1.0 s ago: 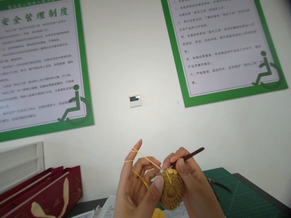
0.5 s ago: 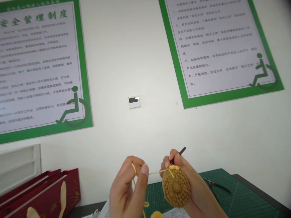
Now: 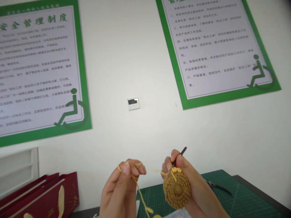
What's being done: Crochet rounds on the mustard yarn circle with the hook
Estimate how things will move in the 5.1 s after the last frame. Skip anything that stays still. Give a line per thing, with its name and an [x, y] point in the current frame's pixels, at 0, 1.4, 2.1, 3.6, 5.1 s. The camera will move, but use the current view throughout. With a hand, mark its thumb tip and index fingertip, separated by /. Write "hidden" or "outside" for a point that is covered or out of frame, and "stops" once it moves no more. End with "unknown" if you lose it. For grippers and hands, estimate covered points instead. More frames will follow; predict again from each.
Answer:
crochet hook with dark red handle: [176, 160] [179, 151] [181, 151] [188, 166] [196, 197]
mustard crocheted circle: [177, 189] [180, 171] [182, 173] [169, 188] [163, 193]
yellow yarn strand: [140, 166] [128, 166] [170, 186] [146, 164] hidden
left hand: [130, 163]/[138, 178] [110, 160]/[115, 160] [182, 198]/[158, 144] [169, 174]/[142, 146] unknown
right hand: [178, 154]/[173, 164] [179, 148]/[177, 155] [182, 148]/[179, 155] [180, 167]/[177, 170] [175, 194]/[175, 192]

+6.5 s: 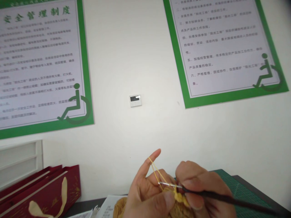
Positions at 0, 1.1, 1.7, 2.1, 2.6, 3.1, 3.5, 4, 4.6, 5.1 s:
crochet hook with dark red handle: [209, 194] [194, 168] [209, 173] [199, 180] [194, 167] [189, 194] [183, 165] [213, 187] [188, 186] [187, 165]
mustard crocheted circle: hidden [172, 212] [171, 213] [170, 204] [167, 214] [178, 216] [173, 216] outside [177, 209] outside
yellow yarn strand: hidden [160, 169] [163, 169] [151, 164] [165, 171] [166, 167] [161, 169] [169, 172] [161, 160] [166, 173]
right hand: [203, 200]/[195, 192] [196, 159]/[190, 173] [202, 175]/[193, 178] [175, 178]/[177, 180] [195, 158]/[189, 174] [182, 190]/[182, 189] [185, 156]/[184, 174] [201, 187]/[195, 186] [177, 185]/[178, 186] [187, 154]/[185, 174]

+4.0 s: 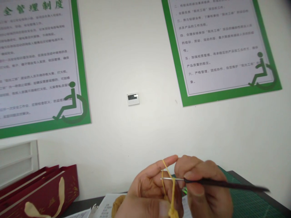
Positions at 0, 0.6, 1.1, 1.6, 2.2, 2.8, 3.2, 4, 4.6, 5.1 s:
crochet hook with dark red handle: [209, 182] [185, 181] [184, 161] [188, 165] [192, 166] [190, 164] [192, 166] [191, 167] stops
mustard crocheted circle: [172, 215] [174, 205] [165, 215] [175, 201] [171, 206] [165, 211] [162, 212] [165, 211] stops
yellow yarn strand: [166, 168] [159, 158] [163, 170] [156, 161] [151, 161] stops
left hand: [169, 213]/[174, 157] [177, 195]/[162, 151] [164, 213]/[169, 163] [175, 190]/[162, 152] [169, 170]/[156, 152] [169, 173]/[159, 153] [167, 172]/[159, 153] [165, 171]/[153, 148] [165, 172]/[154, 149] [166, 172]/[154, 150]
right hand: [197, 183]/[192, 182] [174, 181]/[175, 182] [185, 151]/[182, 171] [173, 168]/[174, 169] [172, 167]/[175, 168] [173, 165]/[173, 168] [172, 166]/[173, 168] [171, 168]/[172, 169] [171, 167]/[173, 167] [172, 165]/[171, 167]

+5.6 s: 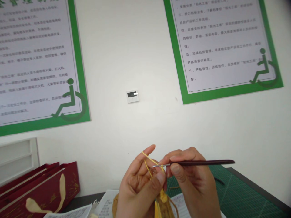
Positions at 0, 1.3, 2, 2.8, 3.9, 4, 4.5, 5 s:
crochet hook with dark red handle: [192, 163] [191, 161] [194, 163] [186, 157] [209, 162] [213, 165] [222, 174] [222, 181]
left hand: [166, 170]/[154, 147] [165, 170]/[154, 148] [165, 169]/[154, 148] [166, 170]/[155, 148] [169, 176]/[157, 151] [168, 175]/[156, 151] [166, 173]/[156, 152] [164, 172]/[155, 151]
right hand: [172, 164]/[173, 164] [174, 160]/[173, 164] [174, 163]/[174, 164] [177, 157]/[174, 160] [193, 169]/[188, 169] [195, 171]/[189, 170] [195, 176]/[186, 173] [195, 182]/[186, 178]

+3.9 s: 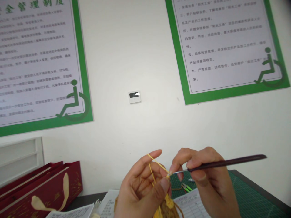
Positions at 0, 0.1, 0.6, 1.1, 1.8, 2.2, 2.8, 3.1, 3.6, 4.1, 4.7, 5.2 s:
crochet hook with dark red handle: [214, 164] [218, 167] [228, 176] [228, 184] [217, 164] [218, 163] [227, 189] [224, 192] [218, 176] [221, 188] [203, 157] [194, 153]
mustard crocheted circle: [167, 210] [168, 209] [167, 209] [166, 208] [170, 207] [172, 207] [174, 207] [174, 206] [172, 205] [168, 202] stops
yellow yarn strand: [155, 161] [155, 161] [154, 162] [154, 161] [154, 159] [154, 160] [154, 160] [154, 160] [152, 159] stops
left hand: [172, 178]/[160, 151] [172, 177]/[159, 152] [169, 174]/[159, 153] [168, 173]/[158, 152] [170, 174]/[157, 150] [171, 174]/[158, 150] [173, 175]/[159, 150] [172, 178]/[158, 150] [169, 172]/[154, 149] [166, 166]/[149, 147] [170, 169]/[152, 147] [169, 170]/[153, 148]
right hand: [197, 171]/[192, 170] [199, 173]/[193, 172] [200, 178]/[191, 175] [200, 184]/[191, 180] [197, 168]/[191, 169] [199, 168]/[193, 169] [199, 190]/[191, 182] [193, 188]/[188, 180] [192, 178]/[189, 173] [190, 182]/[185, 177] [189, 159]/[184, 161] [189, 154]/[183, 160]

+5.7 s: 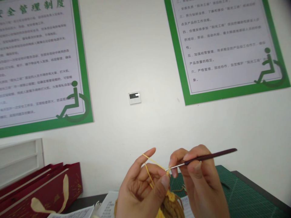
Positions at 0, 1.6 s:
crochet hook with dark red handle: [201, 159] [224, 180]
right hand: [195, 162]/[188, 164] [194, 183]/[188, 177]

